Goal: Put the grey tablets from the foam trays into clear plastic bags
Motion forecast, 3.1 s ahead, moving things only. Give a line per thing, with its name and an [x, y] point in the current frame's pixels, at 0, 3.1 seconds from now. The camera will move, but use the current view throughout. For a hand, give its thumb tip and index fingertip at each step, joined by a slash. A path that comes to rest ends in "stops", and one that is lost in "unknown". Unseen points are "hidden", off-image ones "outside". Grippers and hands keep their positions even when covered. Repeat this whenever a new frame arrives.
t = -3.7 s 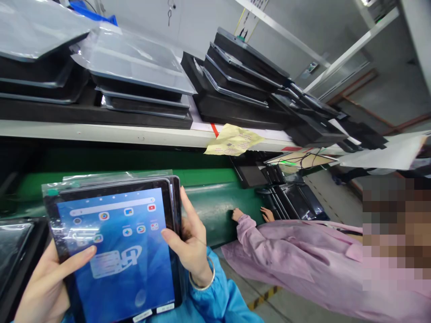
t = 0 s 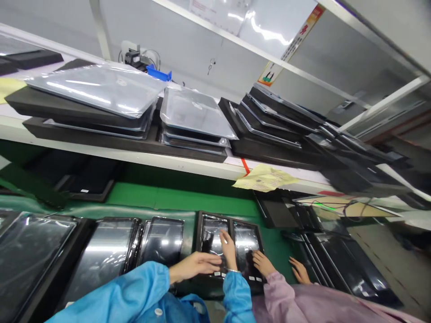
left hand: [214, 267]/[215, 260] [108, 235]/[103, 225]
right hand: [219, 230]/[220, 229] [196, 250]/[198, 236]

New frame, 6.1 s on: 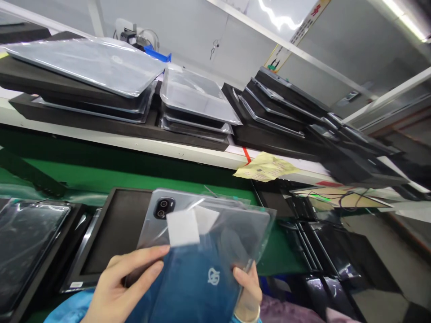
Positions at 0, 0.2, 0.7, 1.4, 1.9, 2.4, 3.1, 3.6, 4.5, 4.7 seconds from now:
grey tablet with logo in clear bag: [205, 265] [197, 259] [195, 263] [194, 259] [198, 268] [197, 262] [194, 259] [196, 268] [197, 274] [196, 275]
grey tablet with logo in clear bag: [156, 229] [148, 235] [148, 233] [149, 231] [147, 238] [150, 234] [149, 233] [147, 240] [144, 248] [144, 249]
left hand: [154, 263]/[155, 250] [155, 256]/[147, 223] [165, 255]/[130, 209] [164, 249]/[146, 214] [168, 263]/[144, 224] [168, 254]/[149, 216] [165, 249]/[149, 212] [166, 264]/[144, 224] [166, 269]/[141, 230] [164, 271]/[134, 226]

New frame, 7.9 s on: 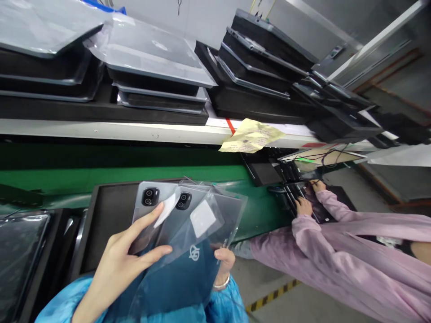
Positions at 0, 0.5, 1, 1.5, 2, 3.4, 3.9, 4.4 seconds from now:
grey tablet with logo in clear bag: [191, 251] [190, 256] [189, 256] [188, 259] [187, 263] [185, 254] [184, 254] [174, 260]
grey tablet with logo in clear bag: [148, 224] [147, 229] [139, 232] [135, 236] [132, 237] [132, 237] [131, 237] [131, 228]
left hand: [168, 241]/[162, 204] [165, 247]/[158, 210] [161, 239]/[144, 215] [162, 242]/[140, 213] [160, 241]/[139, 215] [147, 242]/[125, 215] [151, 240]/[117, 206] [135, 243]/[122, 207]

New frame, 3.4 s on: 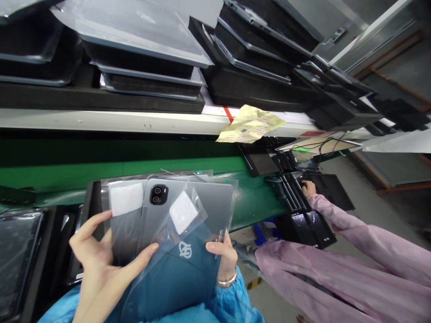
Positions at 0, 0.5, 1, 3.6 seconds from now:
grey tablet with logo in clear bag: [183, 247] [182, 247] [171, 254] [143, 255]
grey tablet with logo in clear bag: [127, 233] [127, 233] [125, 224] [153, 241]
left hand: [143, 237]/[118, 211] [147, 235]/[108, 202] [129, 240]/[114, 203] [104, 261]/[134, 243]
right hand: [205, 244]/[209, 224] [197, 246]/[198, 225] [186, 248]/[193, 235] [172, 266]/[178, 260]

